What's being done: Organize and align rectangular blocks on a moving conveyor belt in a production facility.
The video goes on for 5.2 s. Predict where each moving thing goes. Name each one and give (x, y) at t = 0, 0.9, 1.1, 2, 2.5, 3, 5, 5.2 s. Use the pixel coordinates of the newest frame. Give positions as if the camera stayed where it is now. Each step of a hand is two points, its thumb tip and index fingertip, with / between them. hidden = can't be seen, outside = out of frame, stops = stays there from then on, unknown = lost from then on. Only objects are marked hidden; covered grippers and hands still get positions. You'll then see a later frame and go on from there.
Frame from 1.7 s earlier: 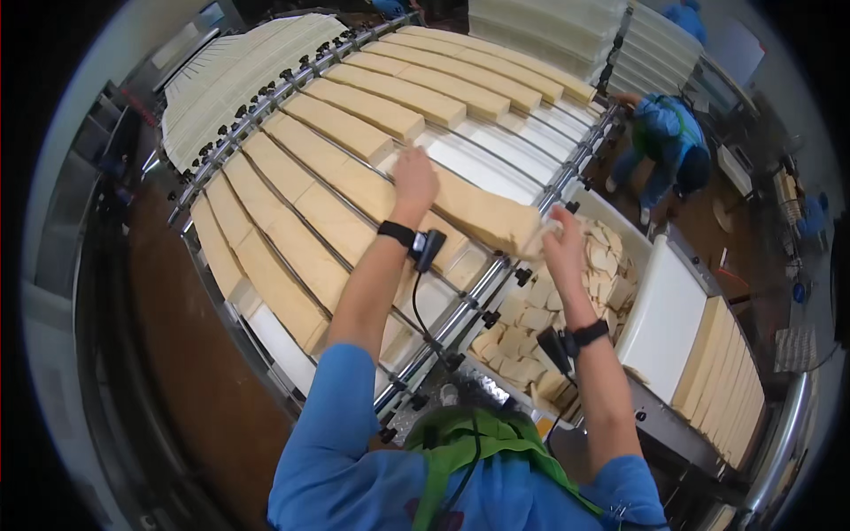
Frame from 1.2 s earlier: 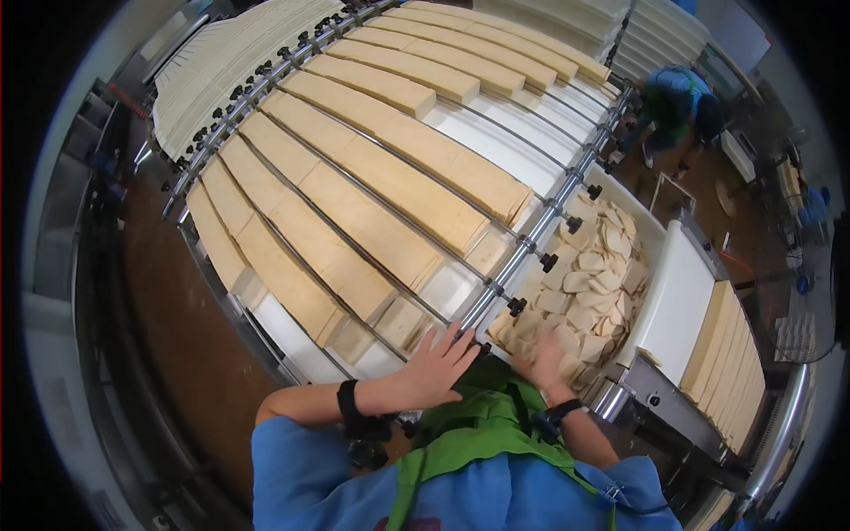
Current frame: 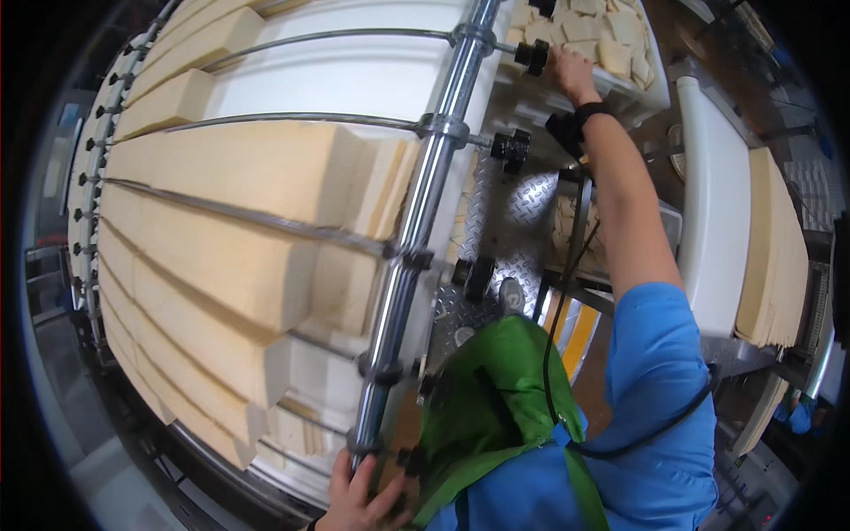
white bin partly filled with scraps: hidden (405, 199) (398, 195) (462, 225) (529, 251) (530, 226) (521, 223) (521, 223)
long beige sliced block: hidden hidden hidden hidden hidden hidden (738, 224) (719, 217)
right hand: (549, 59)/(551, 54) (473, 219)/(476, 212) (443, 246)/(448, 241) (505, 262)/(513, 263) (558, 314)/(565, 315) (561, 286)/(563, 284) (711, 311)/(736, 280) (705, 299)/(732, 260)

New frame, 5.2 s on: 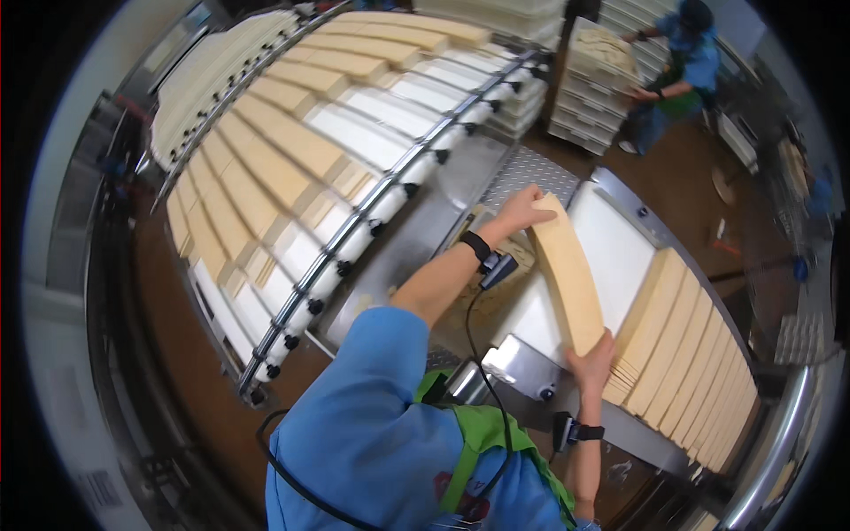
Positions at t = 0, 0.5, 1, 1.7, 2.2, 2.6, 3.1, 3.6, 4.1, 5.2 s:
long beige sliced block: (571, 272) (240, 290) (219, 300) (196, 255) stops
long beige sliced block: (645, 319) (645, 319) (645, 319) (645, 319) (627, 299) (610, 297) (576, 267) (411, 151) (342, 106) (342, 106)
long beige sliced block: hidden hidden hidden hidden (643, 322) (643, 322) (643, 322) (643, 322) (643, 322) (606, 291)
left hand: (553, 217)/(541, 203) (197, 234)/(207, 230) (206, 243)/(208, 245) (218, 225)/(216, 212) (556, 256)/(571, 234) (642, 248)/(650, 233) (558, 214)/(549, 198) (369, 117)/(365, 120) (422, 122)/(417, 93) (601, 225)/(603, 207)
right hand: (570, 350)/(607, 330) (308, 332)/(308, 304) (252, 336)/(252, 321) (266, 295)/(262, 272) (581, 356)/(612, 364) (568, 353)/(598, 359) (570, 339)/(609, 320) (477, 166)/(505, 142) (431, 168)/(439, 148) (570, 353)/(603, 353)

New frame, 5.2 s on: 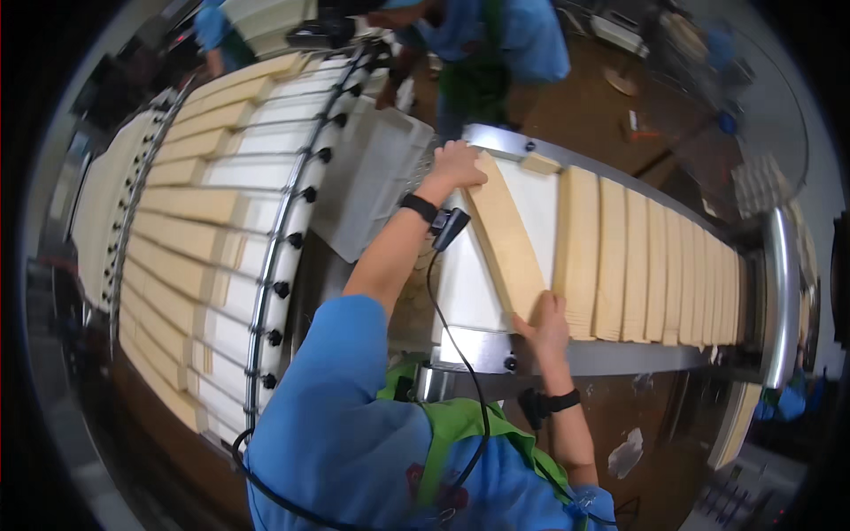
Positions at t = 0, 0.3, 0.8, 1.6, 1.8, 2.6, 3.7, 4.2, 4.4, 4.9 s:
long beige sliced block: (507, 239) (391, 230) (250, 185) (243, 182) (247, 183) (193, 194) (193, 194) hidden hidden hidden
long beige sliced block: (578, 252) (578, 252) (578, 252) (578, 252) (578, 252) (578, 252) (485, 253) (350, 275) (226, 394) (213, 442)
left hand: (472, 179)/(467, 160) (328, 191)/(318, 194) (222, 161)/(226, 164) (231, 163)/(221, 158) (239, 164)/(224, 163) (279, 200)/(273, 172) (466, 158)/(461, 136) (299, 224)/(285, 220) (169, 341)/(168, 330) (189, 377)/(188, 377)
right hand: (505, 314)/(537, 297) (459, 287)/(482, 245) (300, 178)/(303, 154) (299, 139)/(305, 135) (296, 144)/(304, 140) (336, 239)/(334, 214) (476, 318)/(517, 288) (438, 315)/(452, 272) (331, 395)/(320, 354) (259, 449)/(254, 435)

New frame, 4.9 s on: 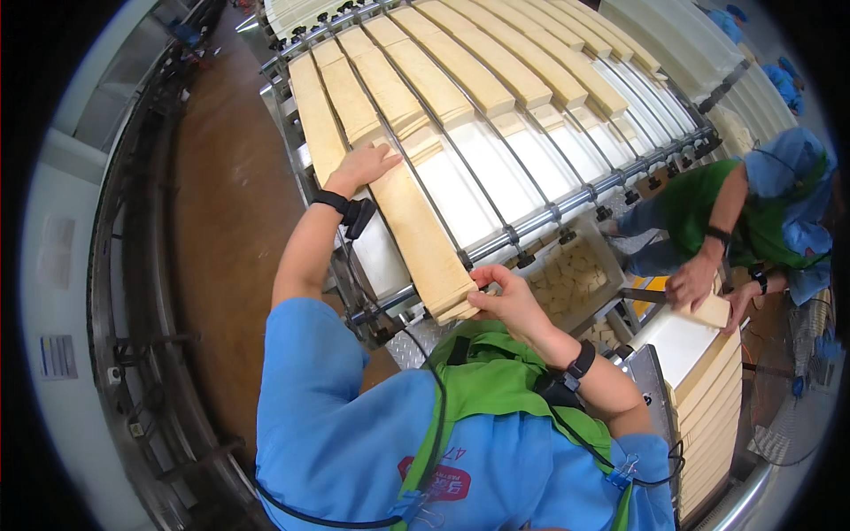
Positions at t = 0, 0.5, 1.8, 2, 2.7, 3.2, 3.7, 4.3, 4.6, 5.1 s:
long beige sliced block: (418, 239) (548, 223) stops
long beige sliced block: hidden hidden hidden hidden (711, 377) (710, 373) (701, 362) (676, 291) (534, 237) (462, 207)
left hand: (398, 156)/(386, 155) (418, 217)/(422, 195) (438, 254)/(435, 244) (484, 253)/(489, 243) (689, 361)/(700, 363) (728, 347)/(733, 341) (718, 321)/(722, 313) (662, 227)/(648, 214) (450, 123)/(453, 127) (418, 147)/(407, 142)
right hand: (470, 296)/(469, 279) (451, 262)/(454, 236) (641, 335)/(645, 322) (662, 367)/(667, 356) (673, 398)/(675, 408) (665, 386)/(676, 400) (661, 387)/(678, 397) (668, 351)/(696, 333) (578, 311)/(590, 279) (519, 278)/(519, 245)

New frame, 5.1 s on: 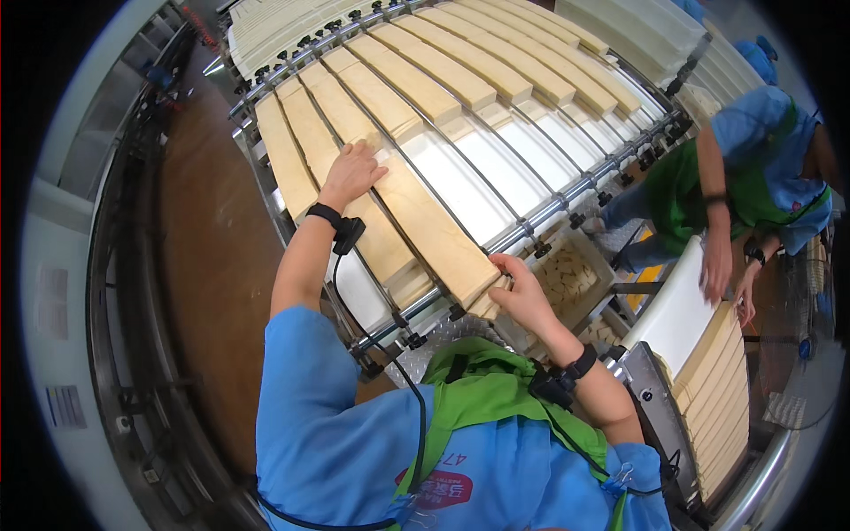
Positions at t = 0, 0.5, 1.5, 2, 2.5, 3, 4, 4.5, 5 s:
long beige sliced block: (432, 228) (419, 221) (410, 177) (410, 177) (410, 177) (410, 177) hidden hidden hidden
long beige sliced block: hidden hidden (712, 352) (699, 352) (684, 318) (635, 251) (447, 152) (442, 135) (461, 160)
left hand: (385, 175)/(375, 171) (364, 164)/(359, 162) (577, 261)/(584, 252) (715, 312)/(721, 303) (680, 265)/(681, 248) (595, 183)/(576, 169) (488, 238)/(503, 216) (472, 211)/(468, 205) (703, 330)/(713, 324)
right hand: (494, 289)/(491, 258) (481, 279)/(480, 249) (674, 376)/(686, 381) (665, 380)/(677, 391) (659, 377)/(676, 374) (642, 318)/(678, 290) (549, 227)/(558, 206) (679, 374)/(682, 367) (675, 388)/(682, 402)

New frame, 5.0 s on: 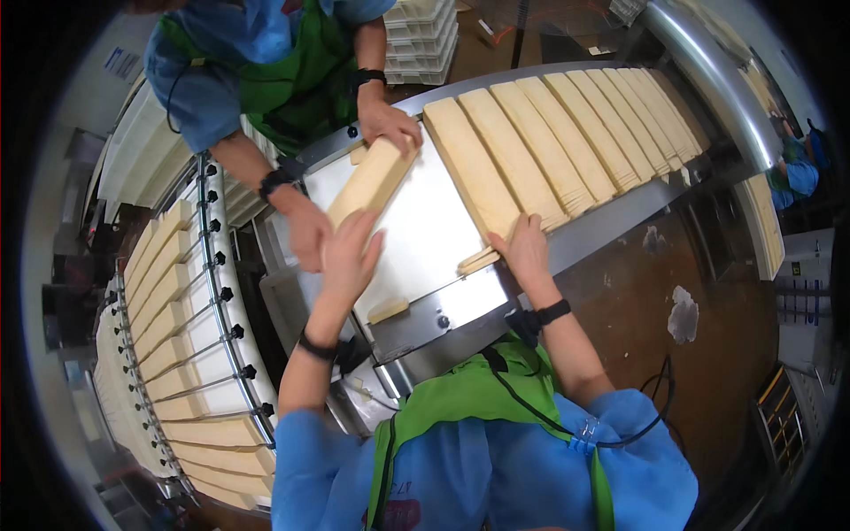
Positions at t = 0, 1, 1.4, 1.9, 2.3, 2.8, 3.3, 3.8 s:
long beige sliced block: (469, 170) (390, 229) (262, 339) (227, 396) (228, 375) hidden hidden hidden
left hand: (378, 234)/(374, 212) (332, 232)/(319, 233) (206, 347)/(208, 342) (200, 386)/(204, 389) (194, 404)/(190, 402) (228, 365)/(220, 354) (324, 293)/(320, 271) (453, 201)/(454, 173)
right hand: (492, 238)/(522, 224) (461, 252)/(464, 208) (333, 322)/(314, 276) (241, 381)/(228, 358) (243, 394)/(225, 373) (363, 316)/(366, 290) (538, 250)/(551, 231) (507, 233)/(534, 220)

